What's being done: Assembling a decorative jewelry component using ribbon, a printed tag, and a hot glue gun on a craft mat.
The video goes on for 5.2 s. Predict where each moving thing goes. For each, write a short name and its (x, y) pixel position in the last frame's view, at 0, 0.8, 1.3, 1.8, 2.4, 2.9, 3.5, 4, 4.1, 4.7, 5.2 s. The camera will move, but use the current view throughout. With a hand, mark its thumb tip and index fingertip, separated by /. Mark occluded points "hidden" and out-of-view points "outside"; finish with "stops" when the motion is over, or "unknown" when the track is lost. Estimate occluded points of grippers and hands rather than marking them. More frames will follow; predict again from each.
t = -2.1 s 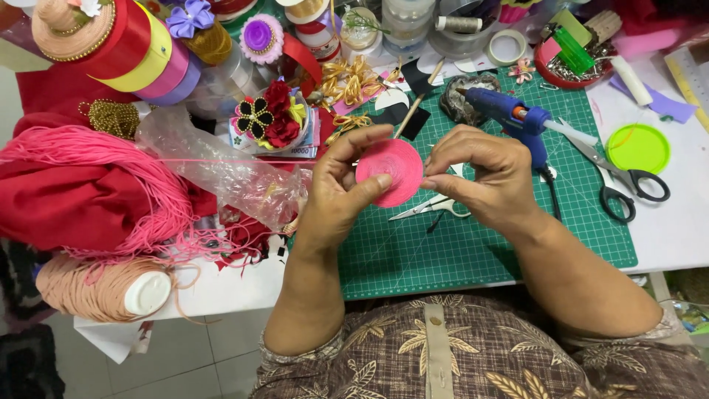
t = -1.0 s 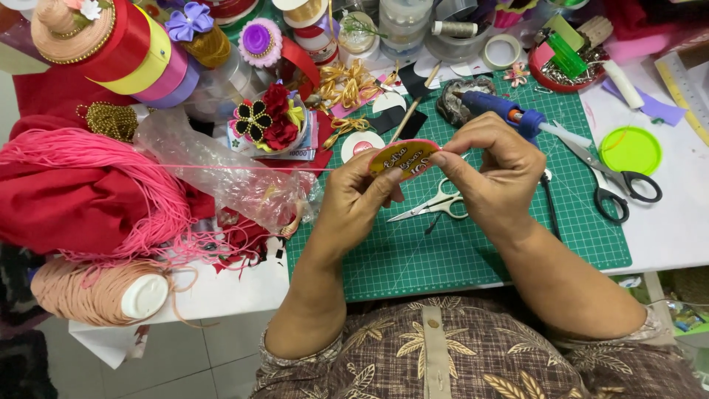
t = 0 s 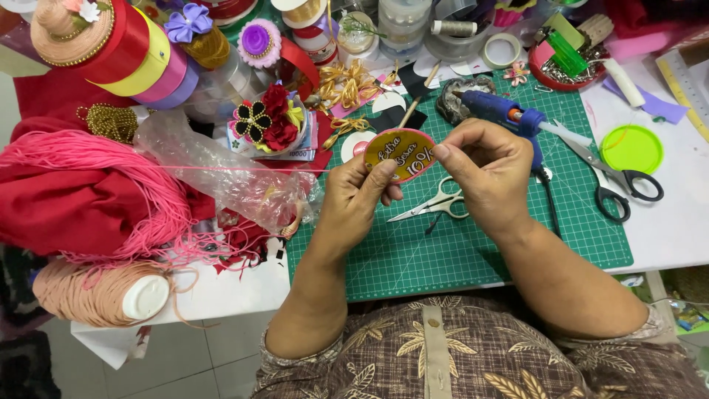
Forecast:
round printed tag with coiled pink cord: (400, 155) (403, 155) (395, 170) (383, 206) (384, 204) (386, 203) (364, 172) (437, 164) (498, 164) (563, 178) (644, 195)
left hand: (392, 160)/(402, 175) (394, 162)/(406, 170) (370, 186)/(349, 149) (383, 215)/(380, 203) (388, 218)/(385, 196) (385, 197)/(387, 199) (356, 169)/(353, 169) (429, 180)/(423, 173) (484, 184)/(477, 165) (661, 222)/(658, 214) (623, 197)/(624, 178)
right hand: (435, 143)/(440, 151) (437, 144)/(441, 153) (423, 169)/(423, 170) (398, 198)/(398, 206) (396, 200)/(401, 207) (402, 194)/(401, 189) (369, 204)/(362, 181) (427, 188)/(405, 206) (487, 193)/(466, 191) unknown

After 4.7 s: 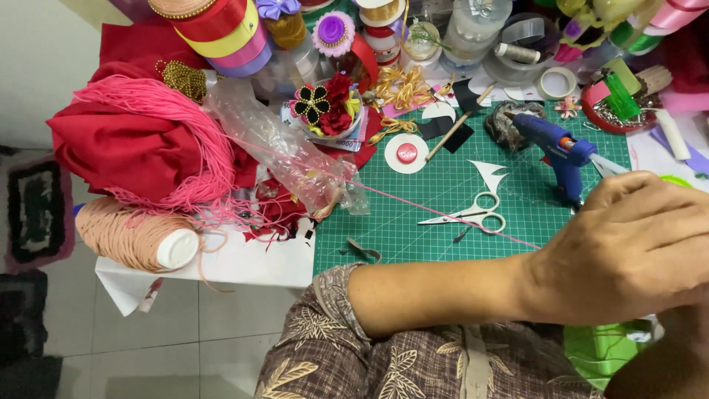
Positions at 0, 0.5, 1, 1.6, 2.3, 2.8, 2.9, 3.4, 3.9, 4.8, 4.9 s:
round printed tag with coiled pink cord: (622, 204) (705, 229) (498, 174) (475, 194) (468, 198) (472, 190) (461, 186) (451, 179) (473, 202) (468, 210) (465, 213)
left hand: outside (684, 227)/(687, 211) (488, 172)/(483, 172) (460, 183)/(459, 177) (476, 201)/(462, 168) (459, 194)/(461, 185) (455, 191)/(457, 182) (431, 185)/(426, 177) (456, 199)/(447, 179) (436, 193)/(435, 200) (437, 194)/(431, 207)

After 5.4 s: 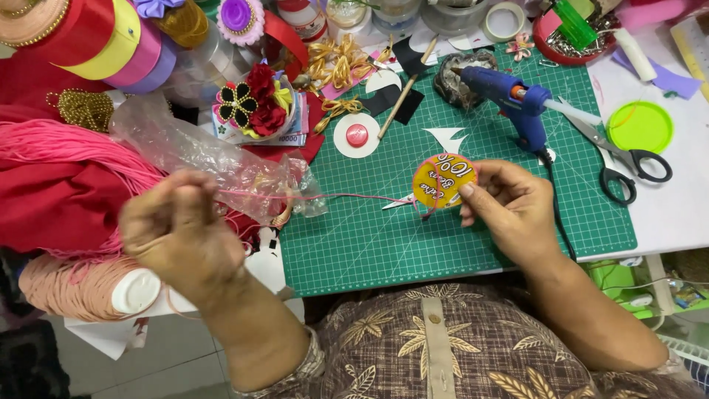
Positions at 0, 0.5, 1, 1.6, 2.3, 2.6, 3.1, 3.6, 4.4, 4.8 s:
round printed tag with coiled pink cord: (444, 182) (445, 180) (430, 181) (404, 175) (409, 175) (408, 172) (406, 168) (411, 172) stops
blue hot glue gun: (508, 94) (508, 94) (508, 94) (508, 94) (510, 96) (507, 93) (505, 222) (498, 226) stops
left hand: (201, 187)/(187, 190) (356, 184)/(356, 183) (410, 192)/(394, 148) (395, 186)/(404, 165) (409, 184)/(409, 166) (403, 178)/(404, 167) (401, 181)/(400, 165) (405, 185)/(405, 169) stops
right hand: (463, 188)/(462, 172) (465, 188)/(463, 171) (468, 184)/(462, 169) (545, 159)/(539, 165) (513, 143)/(548, 98) (506, 112)/(520, 107) (497, 242)/(500, 219) (487, 242)/(491, 222) stops

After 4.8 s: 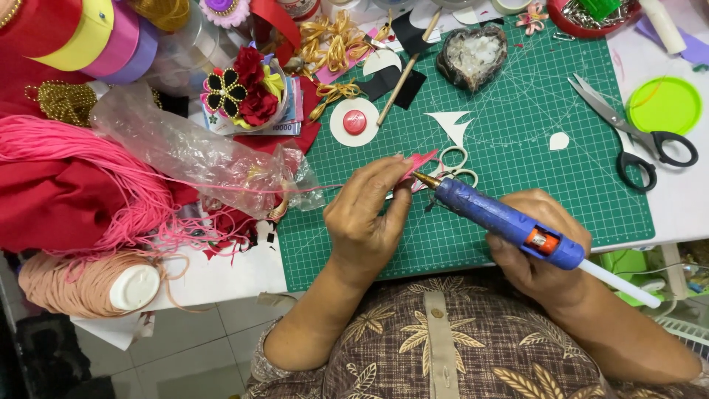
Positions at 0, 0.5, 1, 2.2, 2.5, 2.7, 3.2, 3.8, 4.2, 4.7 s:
blue hot glue gun: (504, 222) (508, 221) (504, 223) (515, 219) (517, 217) (521, 216) (525, 214) (529, 213) stops
right hand: (492, 235)/(495, 217) (494, 233)/(499, 215) (492, 234)/(497, 220) (501, 233)/(506, 214) (504, 230)/(508, 213) (507, 227)/(510, 211) (509, 226)/(515, 211) (512, 226)/(519, 210) stops

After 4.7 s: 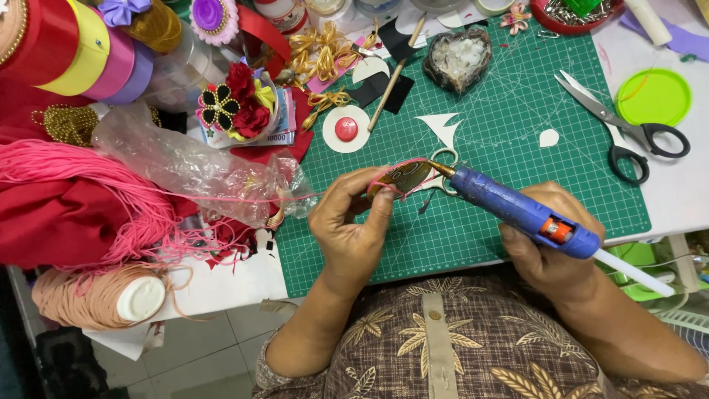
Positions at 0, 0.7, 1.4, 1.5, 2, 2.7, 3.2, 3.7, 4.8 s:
round printed tag with coiled pink cord: (400, 177) (397, 177) (392, 175) (393, 175) (388, 173) (370, 168) (381, 169) (398, 173) (367, 53)
blue hot glue gun: (520, 212) (520, 212) (516, 212) (516, 212) (513, 215) (517, 156) (510, 68) (511, 57) (511, 57)
left hand: (388, 189)/(385, 173) (384, 188)/(381, 172) (380, 186)/(374, 170) (379, 186)/(373, 170) (376, 185)/(369, 170) (358, 180)/(351, 166) (374, 175)/(368, 160) (389, 177)/(387, 165) (353, 59)/(348, 40)
right hand: (505, 224)/(512, 209) (506, 225)/(512, 209) (503, 227)/(512, 211) (503, 227)/(511, 212) (500, 230)/(507, 219) (508, 178)/(527, 177) (501, 92)/(519, 69) (413, 222)/(451, 183) (391, 95)/(420, 116)

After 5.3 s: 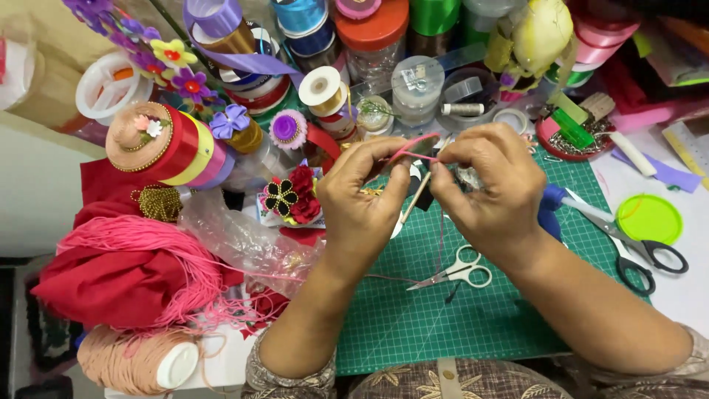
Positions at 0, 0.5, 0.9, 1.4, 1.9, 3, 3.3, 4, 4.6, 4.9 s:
round printed tag with coiled pink cord: (413, 150) (412, 168) (423, 175) (424, 177) (422, 177) (421, 179) (422, 175) (418, 177) (423, 179) (428, 179)
left hand: (407, 157)/(410, 145) (404, 175)/(406, 161) (412, 181)/(415, 168) (413, 182)/(413, 167) (413, 180)/(411, 165) (414, 182)/(412, 166) (411, 180)/(411, 167) (414, 184)/(421, 170) (421, 188)/(425, 177) (420, 187)/(426, 176)
right hand: (434, 153)/(438, 158) (440, 150)/(444, 145) (451, 143)/(449, 134) (457, 143)/(447, 140) (456, 146)/(445, 142) (452, 154)/(444, 146) (458, 155)/(450, 143) (439, 171)/(442, 162) (435, 181)/(435, 174) (435, 188)/(438, 175)

